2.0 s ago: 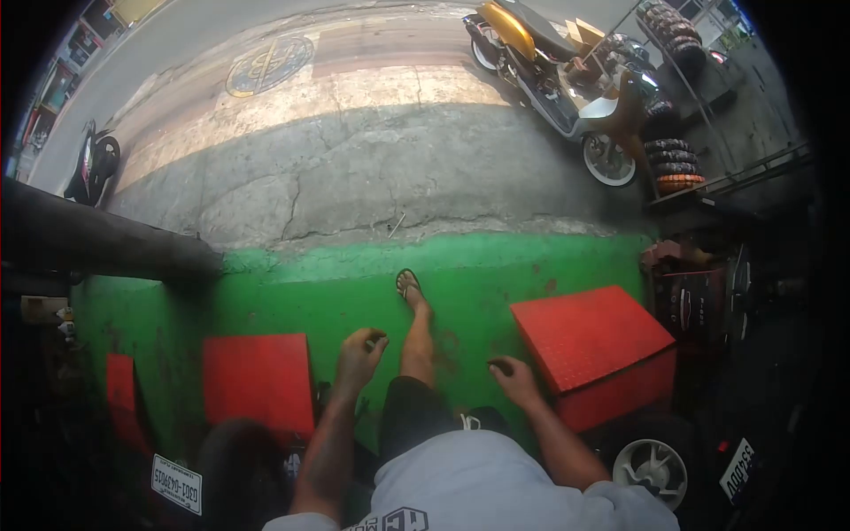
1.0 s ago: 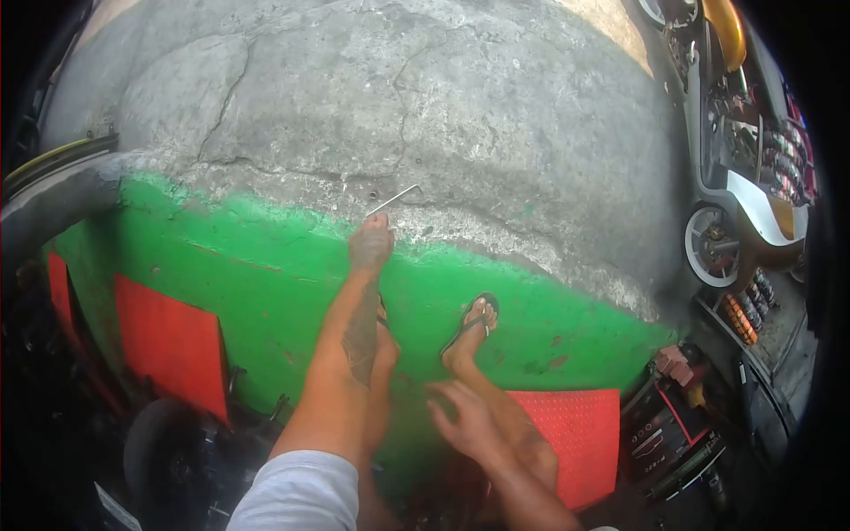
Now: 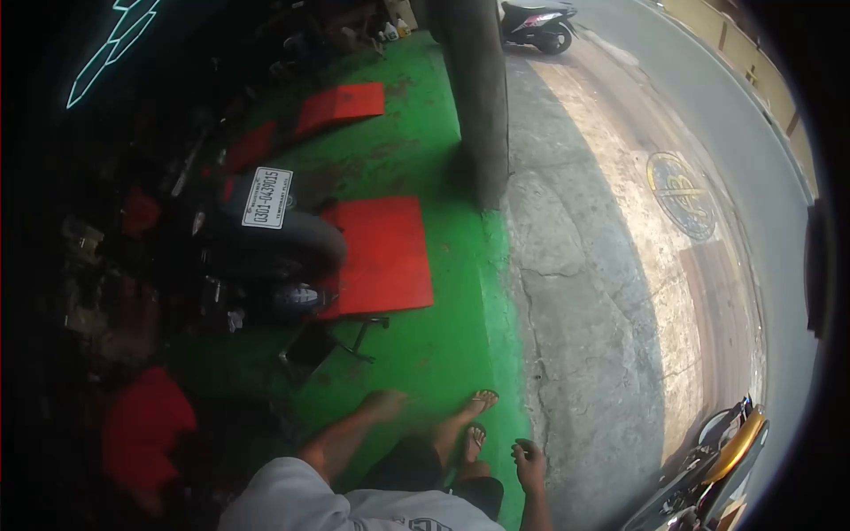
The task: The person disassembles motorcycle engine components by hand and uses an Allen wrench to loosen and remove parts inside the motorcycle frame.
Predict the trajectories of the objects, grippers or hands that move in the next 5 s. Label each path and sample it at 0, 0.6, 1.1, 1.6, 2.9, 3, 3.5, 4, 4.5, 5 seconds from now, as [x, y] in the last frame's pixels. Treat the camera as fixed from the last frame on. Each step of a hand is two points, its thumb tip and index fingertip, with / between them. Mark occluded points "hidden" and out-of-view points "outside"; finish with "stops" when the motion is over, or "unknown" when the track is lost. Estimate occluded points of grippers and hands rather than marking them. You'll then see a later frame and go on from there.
long silver Allen wrench: [449, 432] [220, 460] [138, 414] [112, 352] [126, 296] [127, 293] [136, 289] [165, 290] [152, 284] [154, 280]
left hand: [400, 408]/[400, 406] [261, 464]/[260, 460] [175, 408]/[177, 408] [137, 355]/[139, 352] [140, 313]/[141, 312] [141, 303]/[143, 302] [150, 297]/[152, 297] [174, 300]/[177, 300] [153, 278]/[154, 275] [154, 273]/[155, 268]
right hand: [516, 448]/[517, 441] [469, 452]/[466, 449] [250, 416]/[254, 410] [172, 336]/[173, 331] [149, 242]/[148, 236] [150, 242]/[148, 235] [143, 281]/[140, 277] [180, 304]/[179, 301] stops

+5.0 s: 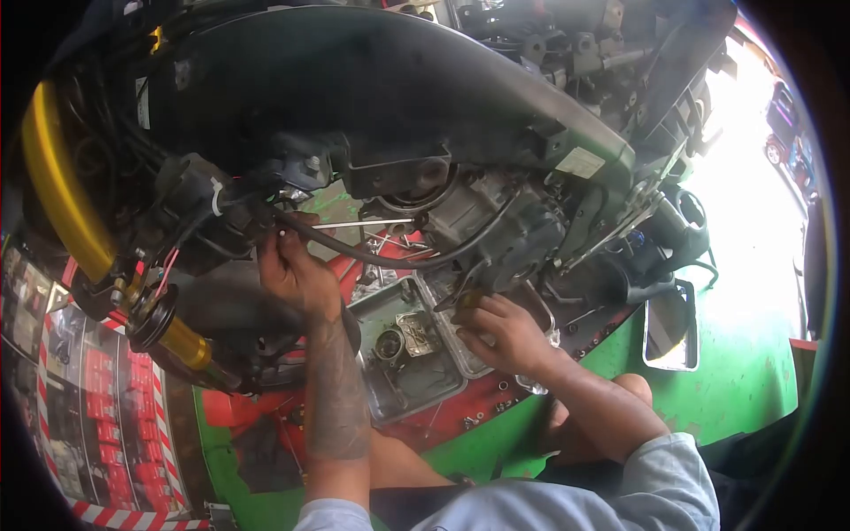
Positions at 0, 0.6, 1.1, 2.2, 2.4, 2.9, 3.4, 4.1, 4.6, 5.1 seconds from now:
long silver Allen wrench: [359, 223] [364, 215] [372, 218] [385, 213] [398, 215] [373, 226] hidden hidden hidden hidden
left hand: [279, 231]/[278, 211] [279, 231]/[294, 205] [278, 218]/[294, 210] [287, 199]/[294, 191] [294, 200]/[304, 191] [271, 217]/[291, 194] [273, 216]/[278, 200] [260, 263]/[276, 225] [271, 269]/[292, 250] [252, 213]/[276, 207]
right hand: [468, 337]/[463, 324] [463, 348]/[460, 332] [454, 349]/[455, 334] [444, 341]/[441, 327] [453, 327]/[453, 318] [481, 295]/[477, 288] [500, 278]/[496, 276] [496, 282]/[495, 276] [499, 282]/[496, 279] [493, 286]/[492, 283]

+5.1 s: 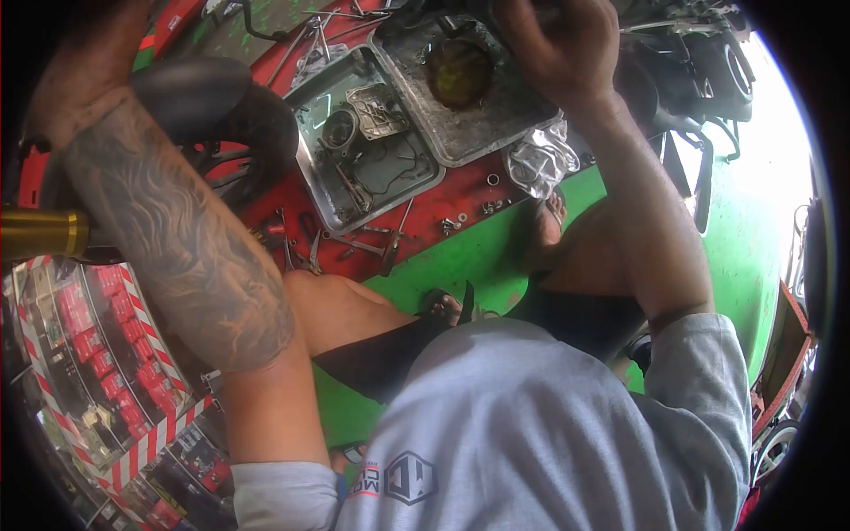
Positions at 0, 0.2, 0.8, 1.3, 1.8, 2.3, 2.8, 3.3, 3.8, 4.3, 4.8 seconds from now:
long silver Allen wrench: hidden hidden hidden hidden hidden hidden hidden [279, 169] outside [285, 29] outside

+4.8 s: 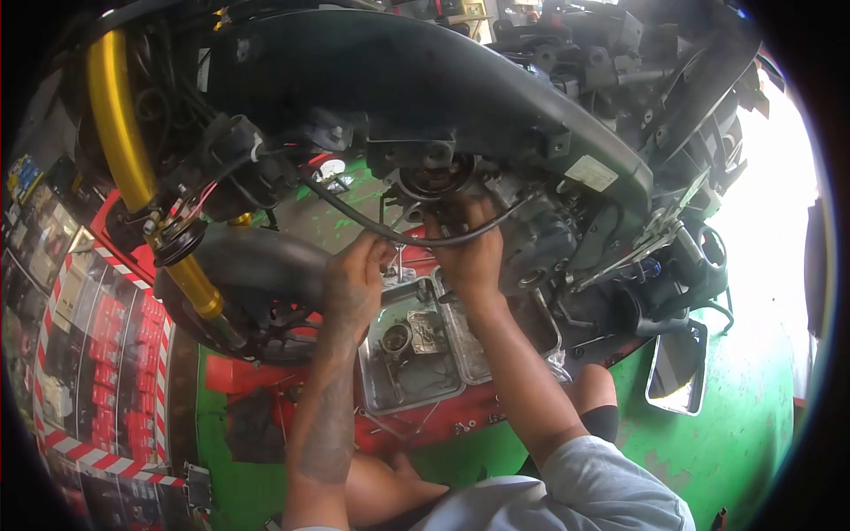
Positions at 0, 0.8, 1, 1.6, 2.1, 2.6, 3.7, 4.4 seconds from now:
long silver Allen wrench: [402, 248] [453, 258] [440, 256] [379, 310] [386, 323] [391, 317] [393, 328] [407, 328]
left hand: [380, 243]/[387, 237] [441, 274]/[445, 275] [436, 284]/[444, 287] [377, 336]/[385, 335] [376, 348]/[382, 343] [381, 343]/[387, 337] [386, 346]/[391, 340] [393, 348]/[399, 342]

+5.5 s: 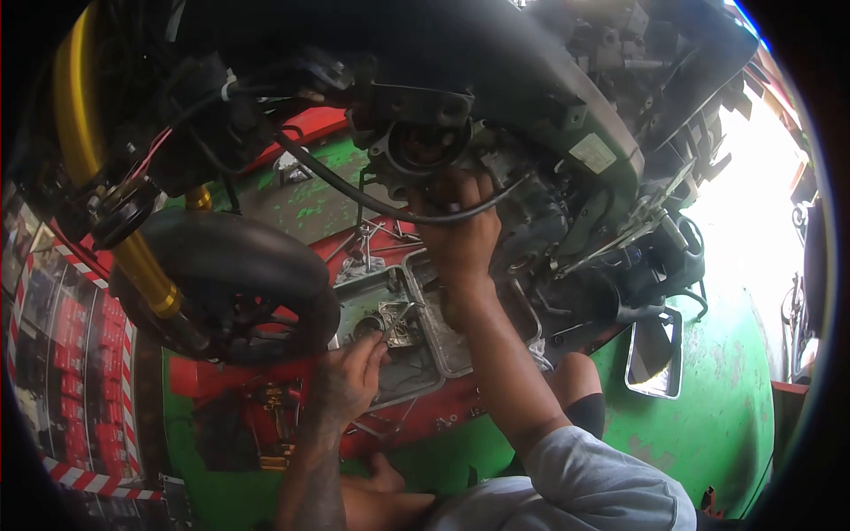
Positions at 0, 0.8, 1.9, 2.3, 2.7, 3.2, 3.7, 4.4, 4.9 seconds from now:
long silver Allen wrench: [397, 323] [394, 327] [393, 325] [286, 300] [299, 295] [315, 288] [350, 276] [444, 162] [434, 156]
left hand: [382, 348]/[383, 337] [383, 353]/[383, 339] [374, 347]/[377, 331] [283, 327]/[289, 318] [275, 325]/[283, 322] [307, 318]/[312, 308] [338, 311]/[335, 294] [413, 203]/[420, 177] [400, 198]/[413, 169]
right hand: [422, 191]/[433, 176] [417, 190]/[432, 178] [419, 191]/[433, 175] [412, 191]/[430, 177] [407, 192]/[421, 180] [418, 194]/[431, 173] [419, 196]/[435, 181] [530, 217]/[540, 185] [512, 180]/[509, 148]

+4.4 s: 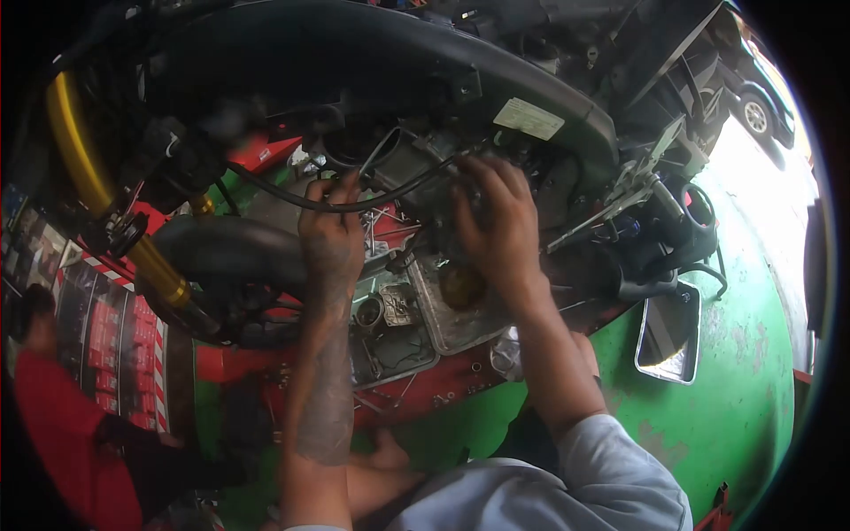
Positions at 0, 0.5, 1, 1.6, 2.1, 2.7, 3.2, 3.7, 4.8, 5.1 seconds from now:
long silver Allen wrench: [376, 153] [367, 149] [372, 150] [368, 146] [374, 159] [365, 166] [369, 149] [390, 166] [302, 270] [357, 183]
left hand: [352, 194]/[355, 170] [342, 190]/[347, 165] [349, 191]/[354, 166] [344, 184]/[349, 162] [353, 208]/[360, 181] [348, 205]/[351, 189] [348, 185]/[351, 165] [388, 208]/[398, 186] [285, 311]/[290, 307] [331, 246]/[329, 213]
right hand: [457, 194]/[461, 161] [438, 160]/[434, 130] [421, 153]/[425, 130] [422, 154]/[425, 131] [425, 156]/[429, 133] [430, 160]/[436, 130] [428, 164]/[430, 133] [435, 160]/[428, 129] [386, 222]/[368, 193] [389, 231]/[368, 187]

